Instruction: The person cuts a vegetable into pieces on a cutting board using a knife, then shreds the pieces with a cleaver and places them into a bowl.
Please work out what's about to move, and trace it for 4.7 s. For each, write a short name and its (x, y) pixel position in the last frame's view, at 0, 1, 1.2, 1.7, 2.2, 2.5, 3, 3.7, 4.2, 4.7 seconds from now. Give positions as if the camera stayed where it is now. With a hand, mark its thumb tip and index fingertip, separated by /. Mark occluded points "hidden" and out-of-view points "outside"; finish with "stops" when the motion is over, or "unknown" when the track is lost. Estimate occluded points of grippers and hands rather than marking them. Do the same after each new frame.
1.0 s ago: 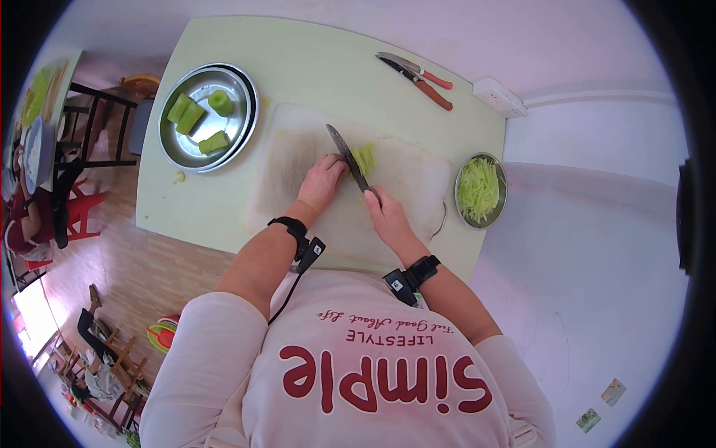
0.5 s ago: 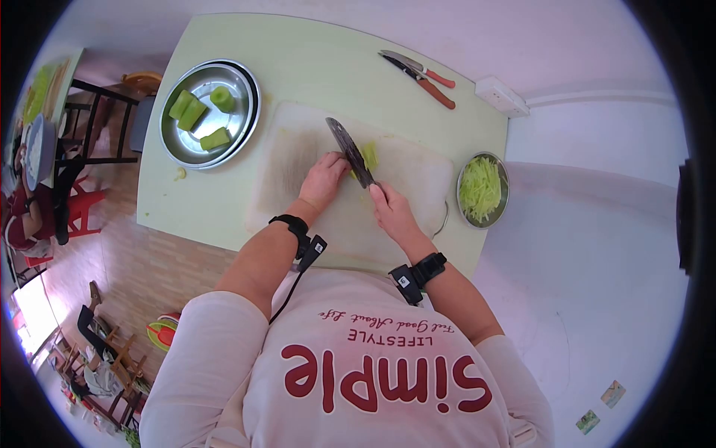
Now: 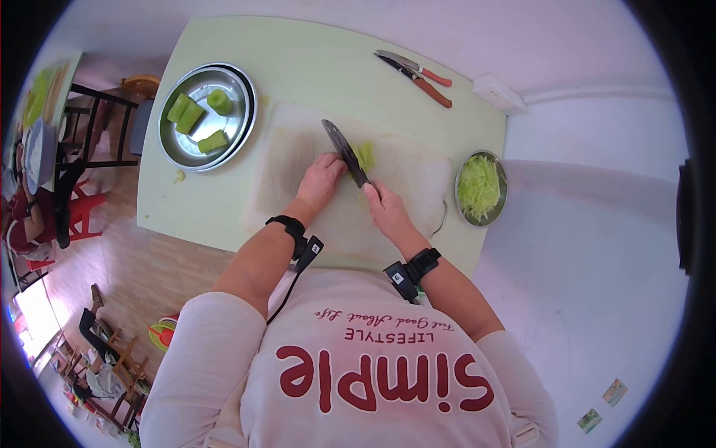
cleaver with patterned blade: (347, 156) (342, 156) (343, 155) (373, 162) (361, 191) (364, 210) (351, 205) (365, 217) (398, 181) (373, 182)
small bunch of green vegetable shreds: (362, 157) (362, 157) (362, 157) (362, 157) (362, 157) (362, 157) (362, 157) (362, 157) (362, 157) (350, 167)
left hand: (343, 172)/(342, 168) (336, 177)/(342, 167) (340, 174)/(342, 169) (333, 151)/(332, 147) (345, 209)/(350, 194) (350, 195)/(353, 182) (348, 218)/(358, 204) (328, 129)/(328, 129) (333, 157)/(335, 156) (342, 164)/(331, 152)
right hand: (366, 187)/(365, 188) (361, 189)/(361, 184) (363, 187)/(362, 185) (389, 201)/(396, 187) (375, 226)/(387, 206) (376, 240)/(384, 223) (363, 239)/(369, 220) (388, 250)/(389, 236) (414, 210)/(405, 211) (392, 209)/(384, 212)

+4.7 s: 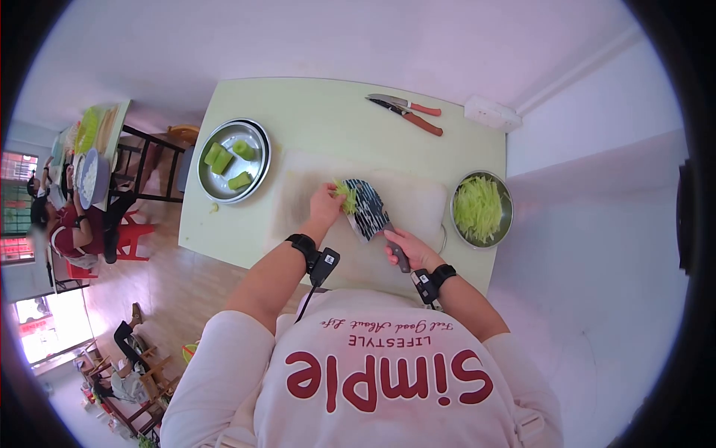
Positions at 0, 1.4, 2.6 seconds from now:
cleaver with patterned blade: (368, 209) (521, 236) (533, 250)
left hand: (344, 196)/(335, 188) (503, 256)/(519, 227) (429, 174)/(427, 175)
right hand: (386, 232)/(381, 236) (529, 261)/(520, 263) (536, 279)/(527, 278)

